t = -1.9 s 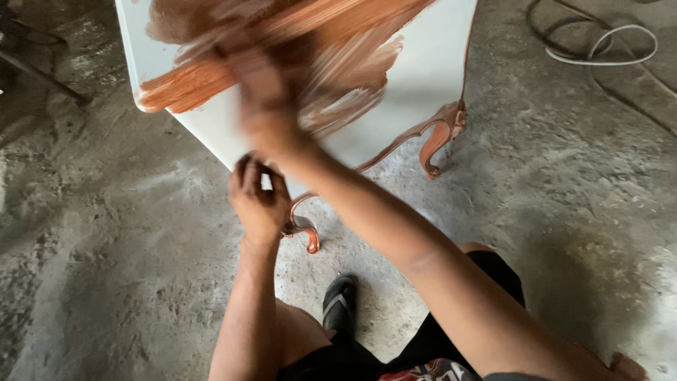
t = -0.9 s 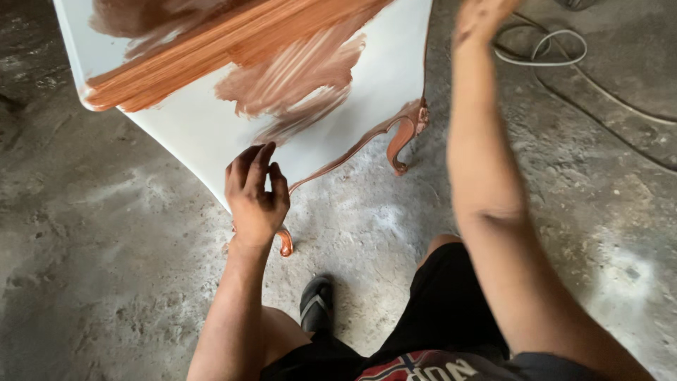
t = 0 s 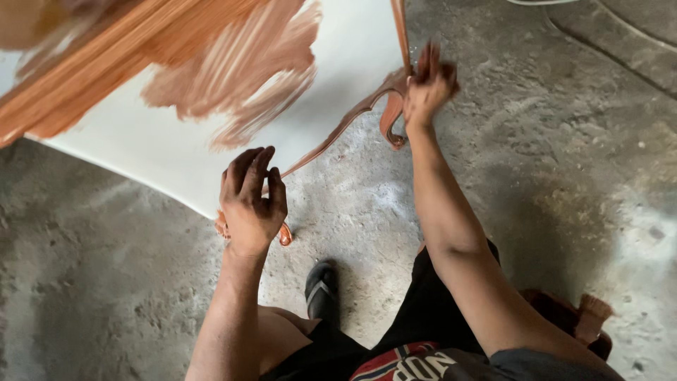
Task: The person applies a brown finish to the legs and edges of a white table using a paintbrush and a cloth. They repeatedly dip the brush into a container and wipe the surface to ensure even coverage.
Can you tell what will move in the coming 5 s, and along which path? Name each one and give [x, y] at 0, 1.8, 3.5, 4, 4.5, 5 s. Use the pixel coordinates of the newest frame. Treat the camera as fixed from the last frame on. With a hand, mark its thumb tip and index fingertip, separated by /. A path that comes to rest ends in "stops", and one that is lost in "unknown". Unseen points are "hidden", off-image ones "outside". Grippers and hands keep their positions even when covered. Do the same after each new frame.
brown-stained cloth: [428, 64] hidden hidden [426, 63] [368, 109] [286, 173]
left hand: [270, 170]/[268, 146] [229, 189]/[225, 171] [253, 189]/[252, 171] [249, 192]/[247, 174] [240, 196]/[237, 177] [273, 180]/[266, 166]

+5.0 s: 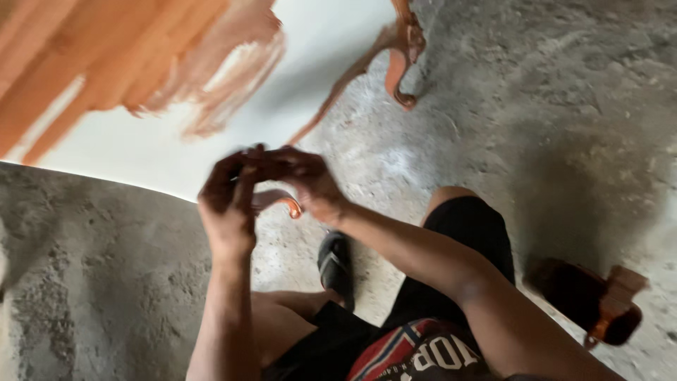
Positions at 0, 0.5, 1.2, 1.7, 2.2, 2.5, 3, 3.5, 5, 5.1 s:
brown-stained cloth: [264, 164] [361, 134] [434, 95] [406, 96] [406, 92] [399, 86] [409, 92] [377, 107] hidden hidden
left hand: [250, 173]/[243, 157] [324, 162]/[319, 152] [371, 156]/[365, 142] [340, 156]/[337, 143] [345, 157]/[338, 142] [349, 157]/[344, 141] [346, 159]/[340, 143] [351, 158]/[345, 138] [351, 157]/[346, 137] [354, 154]/[349, 133]
right hand: [269, 179]/[253, 166] [362, 136]/[360, 132] [452, 89]/[439, 95] [388, 110]/[400, 88] [395, 101]/[395, 79] [396, 89]/[395, 71] [408, 91]/[406, 86] [393, 108]/[386, 105] [352, 39]/[371, 10] [367, 47]/[386, 16]

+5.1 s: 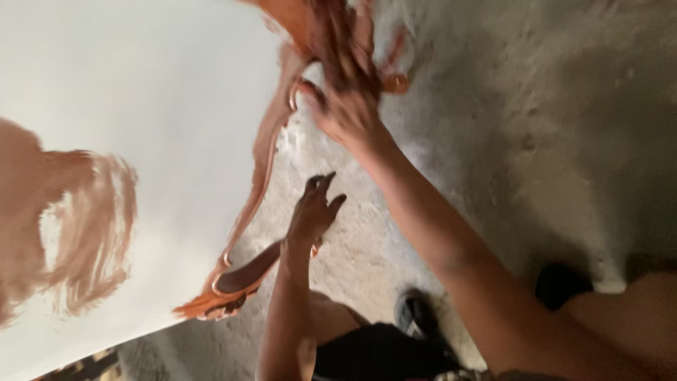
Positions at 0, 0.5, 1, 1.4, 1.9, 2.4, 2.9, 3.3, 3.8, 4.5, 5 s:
brown-stained cloth: hidden [346, 14] [330, 5] outside outside [351, 11] outside outside outside outside [365, 44]
left hand: [345, 195]/[333, 169] [345, 197]/[333, 172] [353, 197]/[341, 171] [383, 200]/[373, 172] [349, 248]/[344, 210] [333, 135]/[326, 104] outside unknown
right hand: [298, 82]/[310, 26] [344, 34]/[340, 8] outside outside outside [364, 5]/[367, 11] outside outside outside outside [376, 59]/[373, 58]

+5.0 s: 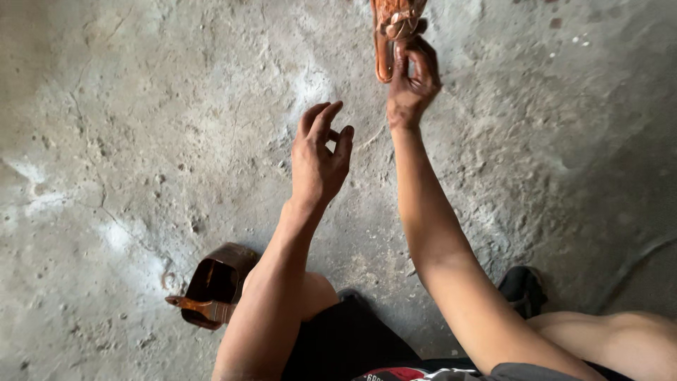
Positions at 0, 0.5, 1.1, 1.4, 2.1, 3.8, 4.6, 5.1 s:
brown-stained cloth: [415, 38] [400, 89] [402, 88] [383, 74] [416, 60] hidden hidden [84, 375]
left hand: [349, 132]/[338, 103] [340, 139]/[329, 110] [334, 147]/[321, 117] [328, 139]/[314, 111] [350, 96]/[349, 70] outside unknown
right hand: [398, 52]/[399, 48] [398, 99]/[401, 90] [401, 74]/[397, 90] [387, 53]/[380, 50] [439, 78]/[421, 66] [588, 131]/[592, 88] [392, 139]/[387, 127] [205, 313]/[218, 283]

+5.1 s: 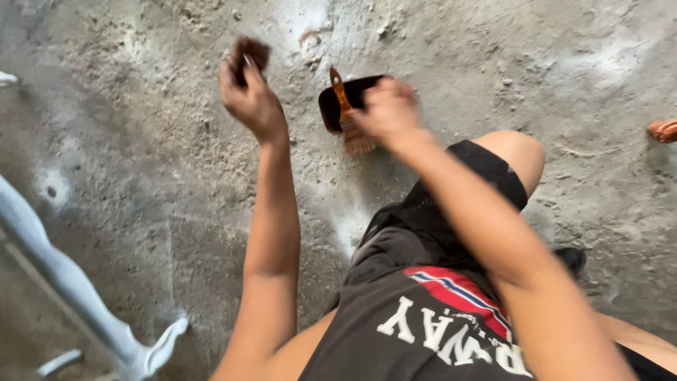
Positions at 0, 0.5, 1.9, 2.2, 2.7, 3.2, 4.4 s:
brown-stained cloth: [252, 53] [416, 50] [666, 135] [657, 132] [632, 116] outside outside
paintbrush with orange handle: [347, 114] [497, 43] outside outside [629, 170] outside outside
left hand: [246, 63]/[245, 51] [400, 54]/[414, 34] [676, 126]/outside [668, 122]/[676, 125] [630, 108]/[641, 104] outside outside
right hand: [352, 117]/[375, 107] [489, 45]/[494, 39] outside [660, 204]/[671, 197] [610, 172]/[630, 167] outside outside

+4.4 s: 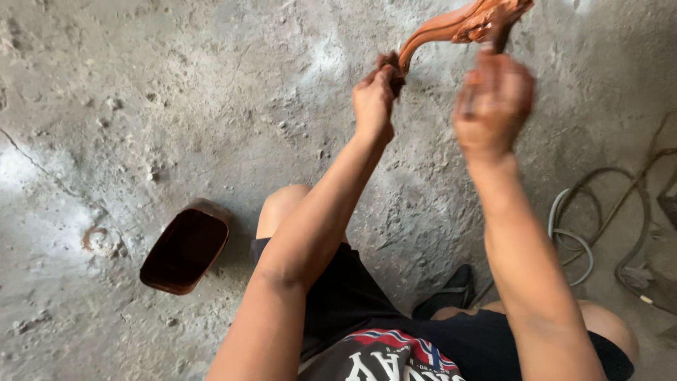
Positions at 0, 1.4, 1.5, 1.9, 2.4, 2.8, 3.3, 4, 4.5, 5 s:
brown-stained cloth: [391, 72] [370, 64] [362, 64] [303, 44] [251, 100] [349, 95] [389, 104] [425, 117] [411, 113] [415, 116]
paintbrush with orange handle: [494, 48] [460, 53] [427, 81] [248, 140] [279, 162] [342, 133] [496, 76] [468, 81] [444, 88] [416, 83]
left hand: [386, 68]/[396, 69] [364, 56]/[374, 48] [356, 55]/[367, 45] [314, 69]/[309, 51] [252, 108]/[251, 86] [333, 96]/[347, 76] [379, 99]/[384, 87] [423, 111]/[423, 102] [406, 106]/[408, 101] [413, 112]/[408, 102]
right hand: [478, 71]/[484, 47] [446, 81]/[452, 53] [417, 113]/[421, 84] [260, 157]/[253, 151] [286, 168]/[285, 153] [356, 144]/[351, 139] [493, 111]/[497, 101] [476, 92]/[476, 84] [451, 90]/[451, 85] [426, 83]/[423, 80]

